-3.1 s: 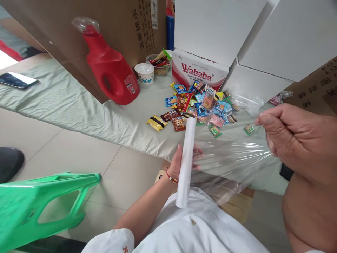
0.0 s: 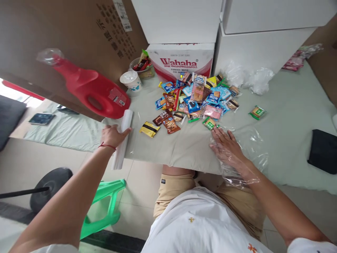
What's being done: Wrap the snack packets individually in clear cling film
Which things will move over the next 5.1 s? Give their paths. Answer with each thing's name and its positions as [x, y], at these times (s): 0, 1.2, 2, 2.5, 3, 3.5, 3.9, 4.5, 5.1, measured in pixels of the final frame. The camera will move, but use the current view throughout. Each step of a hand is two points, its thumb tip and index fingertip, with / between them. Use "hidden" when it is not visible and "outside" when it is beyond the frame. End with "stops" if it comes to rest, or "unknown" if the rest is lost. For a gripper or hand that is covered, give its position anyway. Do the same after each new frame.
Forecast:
clear cling film sheet: [240, 155] [232, 149] [235, 152] [236, 153] [231, 153] [234, 153] [234, 155] [224, 151] [228, 151]
left hand: [131, 128]/[120, 129] [199, 123]/[197, 128] [198, 128]/[197, 127] [214, 144]/[218, 143] [208, 136]/[211, 133] [217, 143]/[214, 141] [210, 133]/[211, 134] [192, 123]/[190, 123] [207, 136]/[210, 133]
right hand: [213, 145]/[212, 131] [223, 135]/[218, 132] [208, 164]/[198, 154] [202, 161]/[197, 158] [203, 163]/[197, 157] [202, 163]/[197, 156] [203, 163]/[195, 152] [203, 166]/[192, 152] [201, 167]/[196, 162]

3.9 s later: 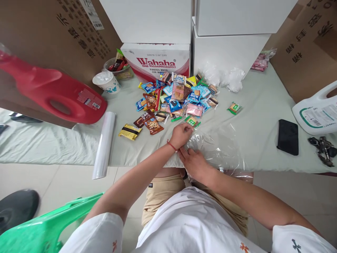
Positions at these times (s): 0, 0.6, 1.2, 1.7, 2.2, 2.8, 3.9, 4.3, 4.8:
clear cling film sheet: [216, 149] [207, 147] [210, 146] [203, 152] [205, 150] stops
pink snack packet: [194, 110] [194, 110] [194, 110] [194, 110] [183, 96] [202, 106] [195, 142] stops
light blue cracker packet: hidden hidden hidden hidden [198, 89] [198, 89] [198, 89] [208, 102] [190, 143]
left hand: [191, 130]/[192, 131] [173, 122]/[172, 122] [189, 134]/[192, 130] [195, 156]/[193, 136] [193, 159]/[190, 137] [192, 158]/[189, 135] [193, 158]/[187, 132] stops
right hand: [186, 161]/[179, 151] [187, 163]/[176, 151] [184, 165]/[181, 160] [188, 129]/[186, 125] [184, 103]/[190, 101] [202, 116]/[207, 112] [203, 111]/[207, 107] [208, 97]/[208, 94] [188, 139]/[185, 127]

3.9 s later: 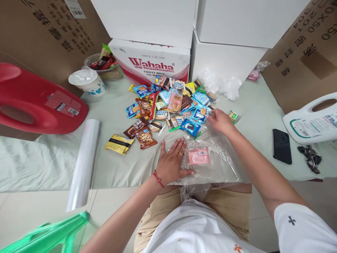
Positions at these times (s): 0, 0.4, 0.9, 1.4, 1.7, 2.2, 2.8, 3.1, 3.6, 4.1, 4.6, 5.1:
clear cling film sheet: [206, 160] [206, 160] [206, 160] [206, 160] [206, 160] [206, 160] [204, 161] [203, 164] [206, 162] [202, 161] [195, 155] [201, 147]
light blue cracker packet: [200, 114] [211, 111] [194, 157] [205, 114] [199, 119] stops
dark blue cookie packet: [190, 127] [190, 127] [190, 127] [190, 127] [189, 127] [211, 115] stops
left hand: [195, 172]/[188, 143] [194, 172]/[187, 143] [194, 172]/[188, 144] [194, 172]/[187, 143] [194, 172]/[187, 143] [185, 164]/[185, 145] [177, 145]/[182, 145] [185, 170]/[185, 168] [196, 169]/[188, 166] [194, 167]/[185, 165] [178, 155]/[178, 162] [185, 157]/[195, 148]
right hand: [204, 120]/[208, 115] [210, 106]/[209, 103] [190, 152]/[186, 138] [203, 113]/[205, 110] [192, 133]/[195, 126] [205, 133]/[201, 121] [216, 137]/[216, 140] [224, 156]/[219, 161] [225, 185]/[214, 186] [200, 146]/[199, 147] [200, 146]/[202, 148] [214, 126]/[213, 134]

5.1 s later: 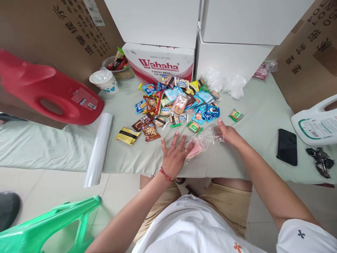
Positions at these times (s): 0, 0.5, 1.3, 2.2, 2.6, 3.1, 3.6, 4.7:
clear cling film sheet: [201, 143] [191, 157] [185, 157] [188, 151] [191, 146] [190, 148] [211, 168] hidden
pink snack packet: [195, 148] [190, 154] [185, 153] [187, 149] [191, 146] [190, 148] [211, 168] hidden
left hand: [184, 151]/[195, 142] [185, 152]/[193, 145] [176, 165]/[175, 166] [183, 147]/[180, 141] [187, 155]/[190, 145] [188, 156]/[188, 142] [216, 173]/[215, 169] [94, 140]/[89, 148]
right hand: [214, 123]/[213, 131] [193, 142]/[191, 143] [184, 161]/[182, 145] [193, 164]/[187, 149] [196, 164]/[190, 148] [195, 158]/[189, 144] [213, 173]/[211, 171] [240, 118]/[242, 119]

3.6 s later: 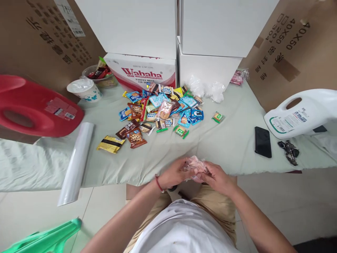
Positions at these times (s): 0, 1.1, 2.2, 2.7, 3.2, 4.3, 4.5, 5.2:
cling film roll: [76, 163] [79, 159] [139, 181] [157, 182] [160, 181] [157, 175] [157, 174] [150, 169]
clear cling film sheet: [195, 168] hidden [236, 80] stops
pink snack packet: [195, 167] hidden [234, 82] stops
clear cling film sheet: hidden hidden [156, 162] [171, 174] [173, 172] [199, 154] stops
left hand: [199, 172]/[201, 168] [74, 151]/[67, 161] [136, 170]/[145, 170] [155, 168]/[160, 165] [148, 168]/[161, 163] unknown
right hand: [199, 173]/[198, 171] [222, 120]/[224, 121] [158, 154]/[167, 162] [167, 150]/[170, 156] [170, 147]/[182, 155] [224, 132]/[224, 139] [224, 135]/[225, 141] [177, 149]/[176, 137]

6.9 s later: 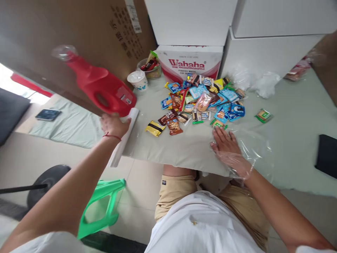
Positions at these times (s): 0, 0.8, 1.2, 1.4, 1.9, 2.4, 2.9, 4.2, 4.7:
cling film roll: [127, 140] [133, 138] stops
light blue cracker packet: [222, 114] [222, 114] [222, 114] [222, 114] [222, 114] [222, 114] [222, 114] [225, 111] [227, 109]
dark blue cookie packet: [236, 112] [236, 112] [236, 112] [236, 112] [236, 112] [236, 112] [256, 116] hidden [255, 118]
clear cling film sheet: [247, 155] [247, 155] [246, 161] [244, 156] [236, 153] [232, 158] stops
right hand: [213, 143]/[212, 131] [219, 148]/[215, 145] [212, 161]/[209, 156] [213, 160]/[206, 153] [230, 163]/[220, 156] [226, 166]/[216, 161] [252, 117]/[249, 109] [230, 117]/[226, 110] [229, 113]/[227, 108]

